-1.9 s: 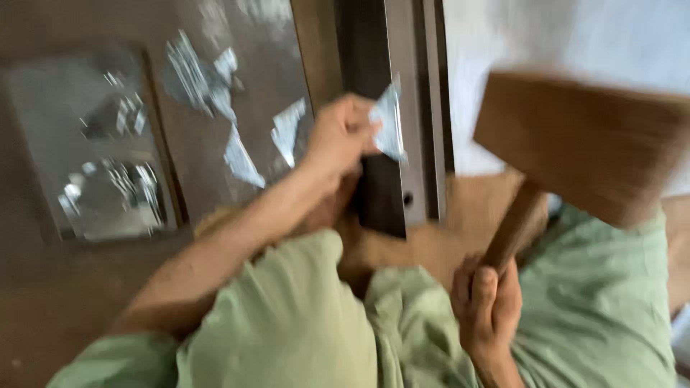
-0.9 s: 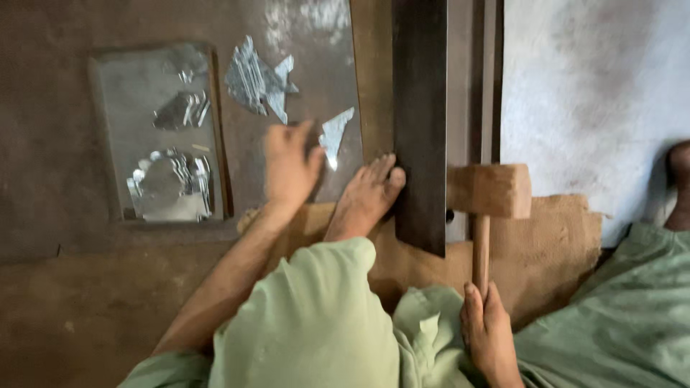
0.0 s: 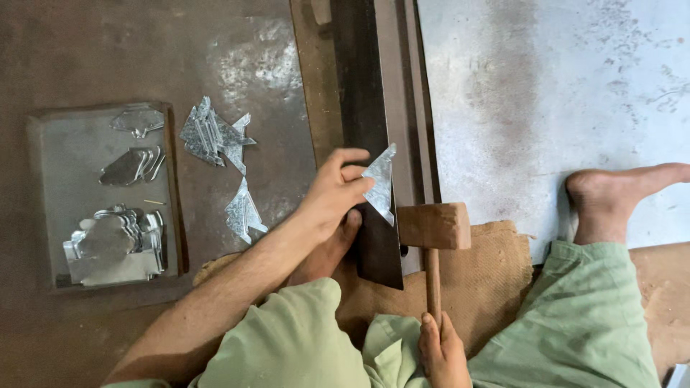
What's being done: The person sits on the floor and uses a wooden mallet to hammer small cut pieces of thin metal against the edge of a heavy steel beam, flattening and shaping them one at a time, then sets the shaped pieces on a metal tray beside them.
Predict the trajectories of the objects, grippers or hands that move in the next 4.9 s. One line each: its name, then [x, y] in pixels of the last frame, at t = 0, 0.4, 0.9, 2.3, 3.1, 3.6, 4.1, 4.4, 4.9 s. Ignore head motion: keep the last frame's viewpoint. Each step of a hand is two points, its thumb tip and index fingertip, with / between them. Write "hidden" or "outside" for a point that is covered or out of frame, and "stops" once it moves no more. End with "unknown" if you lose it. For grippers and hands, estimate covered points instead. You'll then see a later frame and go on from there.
wooden mallet: [432, 235] [659, 310] [526, 244] [444, 234] [441, 233] [438, 231] [608, 256] [492, 208] [433, 194]
triangular metal piece: [381, 182] [385, 187] [386, 186] [264, 217] stops
triangular metal piece: hidden hidden hidden hidden [264, 147] [327, 148] [390, 180] stops
stack of triangular metal pieces: [213, 135] [213, 135] [213, 135] [214, 131] [300, 144] stops
left hand: [370, 180]/[366, 161] [376, 186]/[376, 176] [375, 185]/[376, 177] [220, 137]/[177, 123] [260, 147]/[255, 139] [312, 157]/[310, 146] [374, 181]/[372, 176] [375, 182]/[373, 173] [363, 185]/[361, 177]
right hand: [428, 318]/[425, 331] [504, 343]/[488, 341] [457, 314]/[454, 315] [427, 311]/[431, 323] [424, 309]/[428, 321] [423, 310]/[426, 318] [467, 325]/[469, 321] [455, 306]/[447, 314] [441, 292]/[442, 308]

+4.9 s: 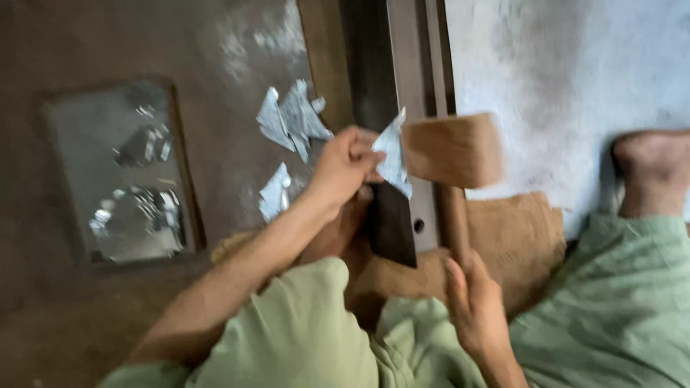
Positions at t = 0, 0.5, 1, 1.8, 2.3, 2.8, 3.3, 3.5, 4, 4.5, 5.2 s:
wooden mallet: [452, 164] [453, 203] [459, 205] [462, 185] [472, 163] [670, 162] [465, 204] [477, 188] [451, 184] [509, 198] [454, 210]
triangular metal piece: [394, 153] [249, 198] [249, 198] [249, 198] [249, 198] [249, 198] [249, 198] [249, 198] [249, 198] [249, 198] hidden
triangular metal piece: [273, 119] [273, 119] [288, 124] [400, 148] [399, 145] [399, 133] [393, 144] [397, 161] [397, 159] [399, 161] [247, 194]
left hand: [374, 157]/[372, 148] [257, 150]/[234, 133] [283, 131]/[271, 122] [387, 162]/[390, 161] [387, 165]/[389, 163] [385, 167]/[388, 164] [384, 150]/[377, 140] [388, 157]/[385, 149] [390, 162]/[383, 154] [392, 162]/[386, 153] [253, 184]/[236, 174]
right hand: [458, 270]/[459, 286] [446, 288]/[449, 302] [446, 287]/[447, 300] [463, 279]/[463, 288] [479, 267]/[477, 273] [523, 254]/[497, 266] [458, 289]/[459, 299] [464, 297]/[468, 308] [461, 295]/[464, 297] [468, 284]/[463, 294] [447, 295]/[445, 310]

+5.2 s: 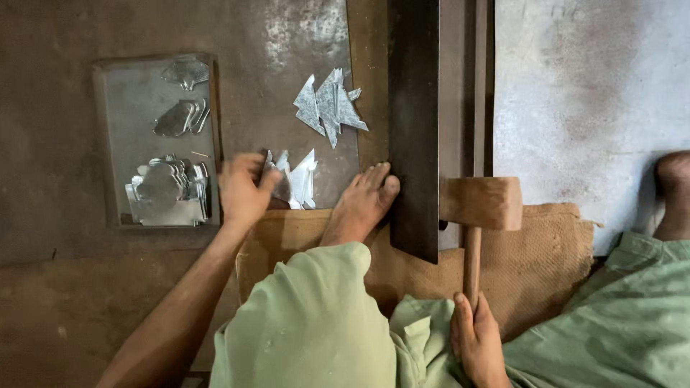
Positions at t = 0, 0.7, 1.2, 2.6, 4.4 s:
wooden mallet: [479, 213] [482, 205] outside [482, 217] [460, 215]
triangular metal piece: [308, 105] [401, 126] [432, 136] [300, 187] hidden
left hand: [282, 167]/[266, 156] [389, 134]/[382, 121] [419, 137]/[418, 133] [285, 191]/[284, 186] [383, 198]/[384, 190]
right hand: [463, 298]/[459, 312] [467, 291]/[459, 301] [523, 302]/[510, 294] [452, 302]/[459, 313] outside

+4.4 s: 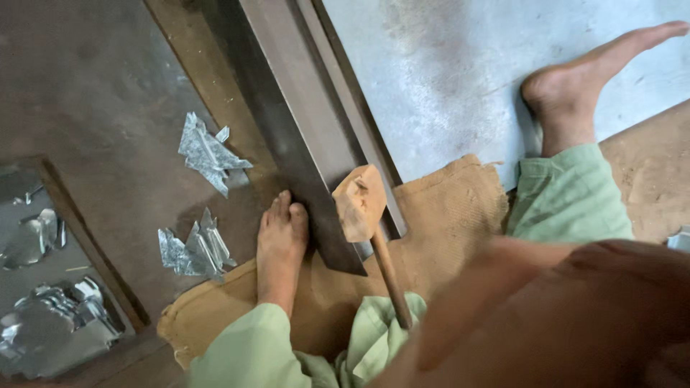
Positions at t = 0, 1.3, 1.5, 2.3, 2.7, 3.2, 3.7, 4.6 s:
wooden mallet: [364, 213] [364, 213] [364, 213] [389, 203] [367, 186] [375, 138] [375, 131] [416, 225]
triangular metal piece: [207, 149] [207, 149] [207, 149] [239, 143] [312, 152] [313, 150] [313, 150] hidden
left hand: [297, 218]/[295, 209] [193, 149]/[162, 137] [205, 165]/[163, 148] [228, 156]/[215, 140] [299, 159]/[300, 147] [301, 161]/[300, 148] [301, 166]/[300, 155] [296, 202]/[295, 180]
right hand: [516, 48]/outside [436, 248]/[443, 205] [399, 277]/[409, 257] [407, 286]/[408, 298] [408, 281]/[413, 283] [413, 256]/[408, 262] [405, 257]/[412, 279] [539, 52]/outside

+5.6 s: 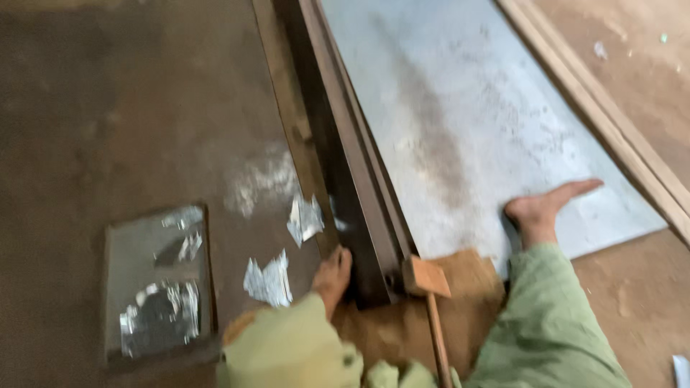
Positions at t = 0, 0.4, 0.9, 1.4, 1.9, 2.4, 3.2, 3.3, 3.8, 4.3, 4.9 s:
wooden mallet: [427, 286] [427, 286] [433, 303] [429, 294] [429, 298] [431, 299] [409, 268] [411, 272] [418, 284] [473, 262] [419, 231]
triangular metal piece: hidden hidden hidden [313, 212] [313, 212] [315, 209] [347, 210] [356, 217] [359, 222] stops
left hand: [352, 260]/[354, 241] [323, 193]/[308, 177] [269, 218]/[261, 213] [268, 231]/[254, 226] [313, 223]/[301, 211] [323, 228]/[303, 204] [354, 221]/[342, 215] [363, 228]/[350, 216] [353, 232]/[357, 227] stops
right hand: [534, 175]/[594, 166] [516, 204]/[556, 193] [437, 362]/[450, 350] [426, 355]/[430, 360] [423, 359]/[426, 365] [424, 358]/[427, 369] [414, 353]/[424, 351] [417, 359]/[429, 362] [418, 364]/[433, 361] [434, 320]/[439, 319] [421, 299]/[421, 308]

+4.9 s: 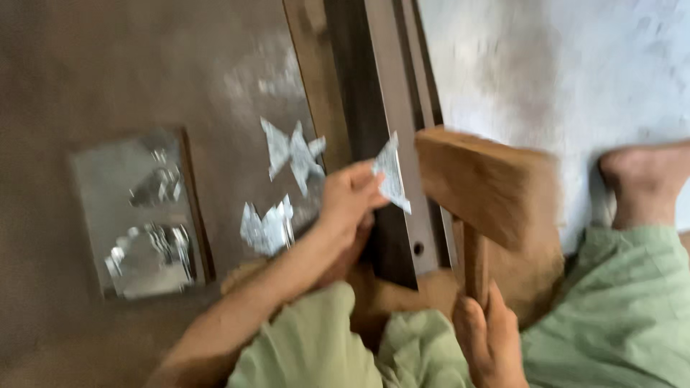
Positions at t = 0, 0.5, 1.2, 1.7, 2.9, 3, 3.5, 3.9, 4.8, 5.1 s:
wooden mallet: [483, 197] [435, 184] [454, 227] [459, 232] [623, 240] [651, 294] [434, 203] [443, 190] [449, 227] [453, 232]
triangular metal piece: [391, 174] [367, 181] hidden hidden hidden hidden hidden hidden hidden hidden
triangular metal piece: [275, 148] [275, 148] [270, 136] [290, 145] [387, 186] [388, 187] [388, 187] [389, 186] hidden hidden
triangular metal piece: [301, 157] [301, 157] [301, 157] [301, 157] [301, 157] [301, 157] [301, 157] [301, 157] [299, 147] [285, 150]
left hand: [381, 176]/[384, 166] [354, 186]/[356, 172] [283, 143]/[259, 138] [310, 142]/[300, 142] [380, 189]/[382, 181] [380, 188]/[381, 182] [378, 191]/[381, 184] [381, 187]/[381, 178] [314, 163]/[287, 146] [284, 156]/[272, 145]
right hand: [466, 287]/[461, 290] [452, 290]/[448, 291] [446, 309]/[449, 319] [442, 312]/[448, 324] [505, 361]/[503, 359] [481, 329]/[481, 324] [449, 306]/[463, 309] [459, 303]/[460, 291] [450, 307]/[456, 322] [449, 312]/[449, 323]

